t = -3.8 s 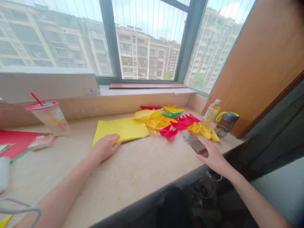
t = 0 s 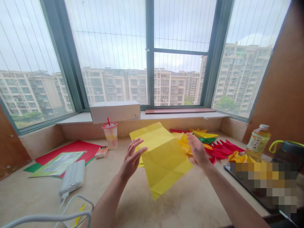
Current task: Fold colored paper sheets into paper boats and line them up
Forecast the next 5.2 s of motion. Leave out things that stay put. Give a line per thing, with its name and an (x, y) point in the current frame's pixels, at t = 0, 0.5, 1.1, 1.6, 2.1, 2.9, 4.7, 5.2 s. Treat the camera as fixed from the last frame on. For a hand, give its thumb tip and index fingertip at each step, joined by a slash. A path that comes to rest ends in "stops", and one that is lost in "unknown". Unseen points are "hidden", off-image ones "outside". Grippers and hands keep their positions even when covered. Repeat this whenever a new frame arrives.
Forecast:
yellow paper sheet: (161, 155) (169, 158) (167, 159) (167, 164) (164, 151) (164, 159) (160, 162) (158, 152)
left hand: (139, 153)/(147, 149) (145, 148)/(145, 140) (152, 151)/(146, 142) (154, 154)/(151, 147) (154, 152)/(154, 147) (156, 155)/(155, 148) unknown
right hand: (188, 140)/(183, 139) (181, 144)/(184, 135) (179, 152)/(177, 148) (179, 150)/(177, 145) (178, 149)/(176, 146) unknown

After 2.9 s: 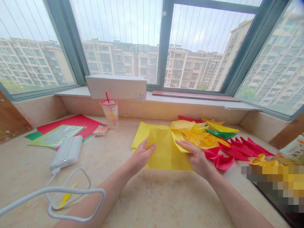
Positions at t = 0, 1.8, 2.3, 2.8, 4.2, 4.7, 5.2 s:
yellow paper sheet: (167, 151) (161, 154) (161, 141) (173, 148) (170, 146) (172, 140) (165, 139)

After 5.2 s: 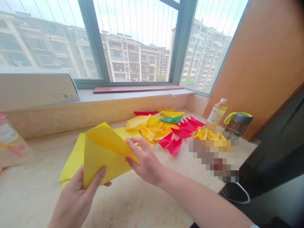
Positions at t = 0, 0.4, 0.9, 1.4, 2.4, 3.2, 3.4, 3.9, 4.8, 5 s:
yellow paper sheet: (105, 155) (106, 155) (66, 146) (50, 144) (78, 149) (63, 157) (57, 154) (53, 152) (57, 149) (56, 149)
pale yellow paper boat: (139, 121) (139, 121) (139, 121) (136, 124) (148, 122) stops
left hand: (107, 169)/(102, 168) (104, 168)/(100, 162) (63, 159)/(62, 155) (47, 162)/(47, 157) (72, 161)/(71, 155) (54, 167)/(51, 165) (51, 164)/(48, 160) (47, 163)/(38, 156) (56, 160)/(45, 153) (55, 160)/(45, 154)
right hand: (128, 158)/(123, 139) (125, 163)/(119, 148) (133, 154)/(127, 149) (131, 135)/(128, 132) (147, 142)/(147, 138) (147, 137)/(147, 139) (146, 137)/(147, 130) (132, 157)/(131, 157) (138, 152)/(141, 146) (135, 153)/(136, 146)

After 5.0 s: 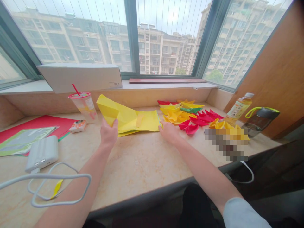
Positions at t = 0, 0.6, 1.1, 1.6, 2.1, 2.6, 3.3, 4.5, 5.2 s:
yellow paper sheet: (116, 114) (117, 114) (117, 114) (118, 115) (118, 115) (133, 118) (143, 120) (137, 124) (136, 123)
left hand: (117, 120)/(111, 116) (118, 120)/(112, 116) (119, 120)/(112, 116) (119, 120)/(113, 117) (118, 120)/(113, 117) (131, 123)/(127, 116) (143, 127)/(144, 128) (143, 130)/(144, 126) (140, 126)/(142, 122)
right hand: (160, 127)/(160, 123) (167, 124)/(170, 122) (172, 122)/(171, 119) (174, 120)/(172, 121) (165, 122)/(166, 122) (145, 129)/(146, 126) (155, 119)/(158, 110) (147, 133)/(140, 126) (147, 132)/(141, 121)

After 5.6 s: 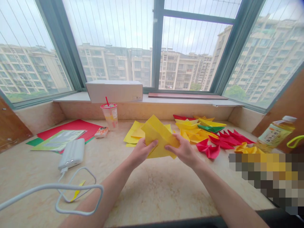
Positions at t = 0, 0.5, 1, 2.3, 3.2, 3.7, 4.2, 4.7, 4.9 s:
yellow paper sheet: (158, 137) (168, 127) (154, 131) (154, 131) (161, 129) (164, 134) (162, 130) (164, 127) (162, 127)
left hand: (158, 143)/(160, 139) (157, 138)/(145, 121) (168, 143)/(168, 136) (145, 132)/(143, 125) (149, 133)/(145, 131) (158, 144)/(159, 138) (152, 137)/(152, 133) (145, 131)/(148, 134) (143, 130)/(142, 129)
right hand: (165, 146)/(167, 137) (169, 138)/(169, 134) (164, 145)/(160, 140) (169, 143)/(166, 142) (180, 131)/(177, 128) (181, 130)/(182, 127) (176, 134)/(175, 134) (180, 132)/(177, 132) (179, 133)/(176, 134)

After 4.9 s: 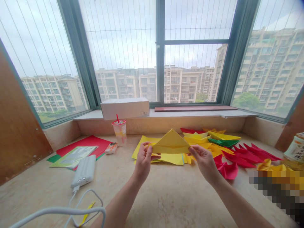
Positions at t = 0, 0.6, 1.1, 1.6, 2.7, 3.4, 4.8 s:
yellow paper sheet: (171, 143) (169, 146) (169, 145) (169, 146) (169, 148) (164, 147) (169, 151)
left hand: (152, 146)/(151, 145) (153, 148)/(152, 147) (154, 149)/(155, 143) (158, 153)/(158, 146) (167, 156)/(169, 153) (167, 154)/(169, 154) (171, 158)/(169, 148)
right hand: (190, 149)/(187, 150) (185, 151)/(180, 152) (190, 147)/(189, 141) (188, 148)/(186, 148) (180, 158)/(177, 150) (173, 164)/(167, 155) (178, 165)/(175, 156)

